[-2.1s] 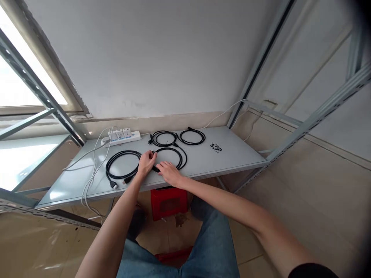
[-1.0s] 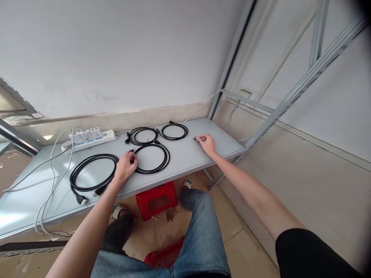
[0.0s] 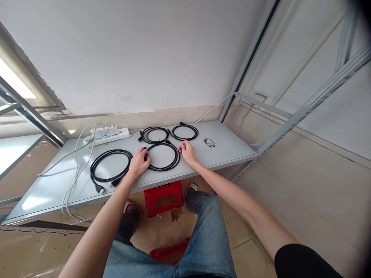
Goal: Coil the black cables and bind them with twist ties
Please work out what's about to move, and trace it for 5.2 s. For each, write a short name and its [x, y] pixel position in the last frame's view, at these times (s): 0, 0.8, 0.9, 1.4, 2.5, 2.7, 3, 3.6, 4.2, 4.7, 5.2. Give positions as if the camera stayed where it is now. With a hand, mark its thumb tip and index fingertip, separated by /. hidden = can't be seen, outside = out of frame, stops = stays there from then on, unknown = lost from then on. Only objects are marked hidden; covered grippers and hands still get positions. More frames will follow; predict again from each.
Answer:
coiled black cable: [162, 156] [162, 157] [160, 158] [154, 161] [153, 155] [153, 155] [153, 155] [150, 156] stops
black twist tie: [179, 149] hidden hidden hidden [175, 149] [180, 148] [179, 152] [165, 156] [163, 157] stops
left hand: [148, 157]/[149, 157] [168, 170]/[169, 172] [166, 172]/[166, 171] [158, 177]/[160, 176] [163, 168]/[163, 164] [169, 163]/[164, 165] [169, 163]/[163, 166] [166, 161]/[162, 164] [164, 160]/[161, 163] [164, 161]/[161, 164] [160, 165]/[160, 164]
right hand: [181, 142]/[181, 146] [181, 143]/[179, 145] [178, 145]/[176, 146] [179, 144]/[177, 144] [176, 148]/[178, 150] [180, 144]/[181, 147] [180, 149]/[182, 152] [165, 153]/[167, 155] [172, 159]/[165, 157] [168, 156]/[169, 158] [165, 162]/[168, 165]

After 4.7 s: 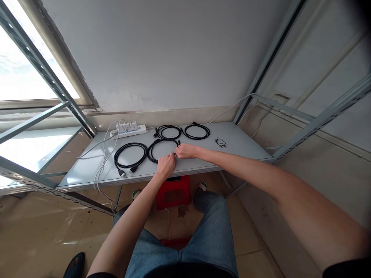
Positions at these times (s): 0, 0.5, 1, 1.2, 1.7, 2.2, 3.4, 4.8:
right hand: [179, 152]/[181, 154] [176, 157]/[179, 160] [175, 161]/[176, 161] [177, 157]/[179, 156] [178, 155]/[179, 157] stops

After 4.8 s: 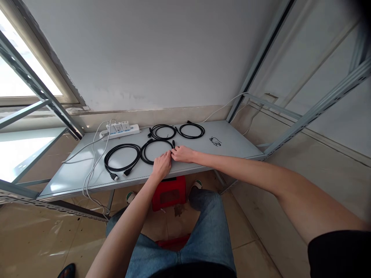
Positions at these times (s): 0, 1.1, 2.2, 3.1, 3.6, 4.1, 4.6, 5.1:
coiled black cable: [157, 151] [157, 151] [157, 152] [165, 153] [166, 153] [172, 153] [167, 150] [166, 151]
black twist tie: hidden [174, 156] hidden [185, 149] [183, 150] hidden hidden hidden
left hand: [169, 158]/[170, 157] [170, 157]/[170, 157] [171, 157]/[171, 157] [181, 153]/[178, 146] [143, 164]/[157, 161] [177, 166]/[181, 165] [176, 161]/[174, 163] [175, 161]/[174, 162]

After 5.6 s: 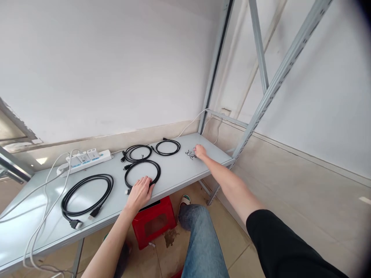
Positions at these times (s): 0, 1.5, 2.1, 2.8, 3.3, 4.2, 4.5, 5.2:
black twist tie: [194, 150] [150, 175] [146, 182] [146, 180] [147, 181] [150, 183] [150, 183] hidden
left hand: [152, 184]/[152, 185] [151, 183]/[147, 185] [150, 182]/[146, 183] [143, 186]/[146, 183] stops
right hand: [195, 151]/[194, 150] [152, 173]/[153, 177] [152, 184]/[148, 182] [148, 185]/[148, 181] [152, 179]/[155, 181] [154, 184]/[154, 186] [152, 182]/[151, 185] [154, 184]/[154, 187]

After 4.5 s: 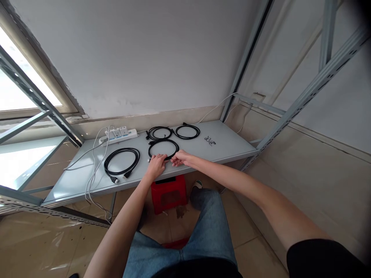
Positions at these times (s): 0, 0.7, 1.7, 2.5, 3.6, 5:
coiled black cable: [163, 150] [163, 150] [163, 150] [164, 150] [164, 150] [159, 132]
left hand: [165, 160]/[167, 161] [164, 161]/[167, 162] [164, 161]/[167, 163] [163, 162]/[166, 162] [166, 160]/[166, 163] [164, 135]/[162, 138]

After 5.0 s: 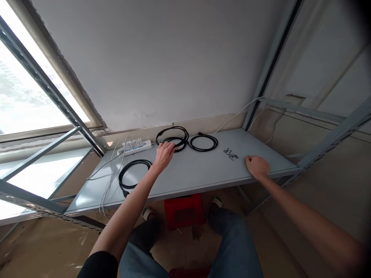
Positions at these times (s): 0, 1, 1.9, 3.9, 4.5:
thin coiled black cable: [203, 142] [205, 143] [174, 167] [175, 164] [177, 162]
left hand: [177, 147]/[174, 151] [210, 151]/[206, 152] [180, 180]/[173, 184] [179, 177]/[171, 179] [179, 175]/[175, 176]
right hand: [248, 156]/[250, 162] [249, 157]/[249, 161] [240, 157]/[239, 163] [192, 153]/[192, 148] [216, 153]/[210, 147]

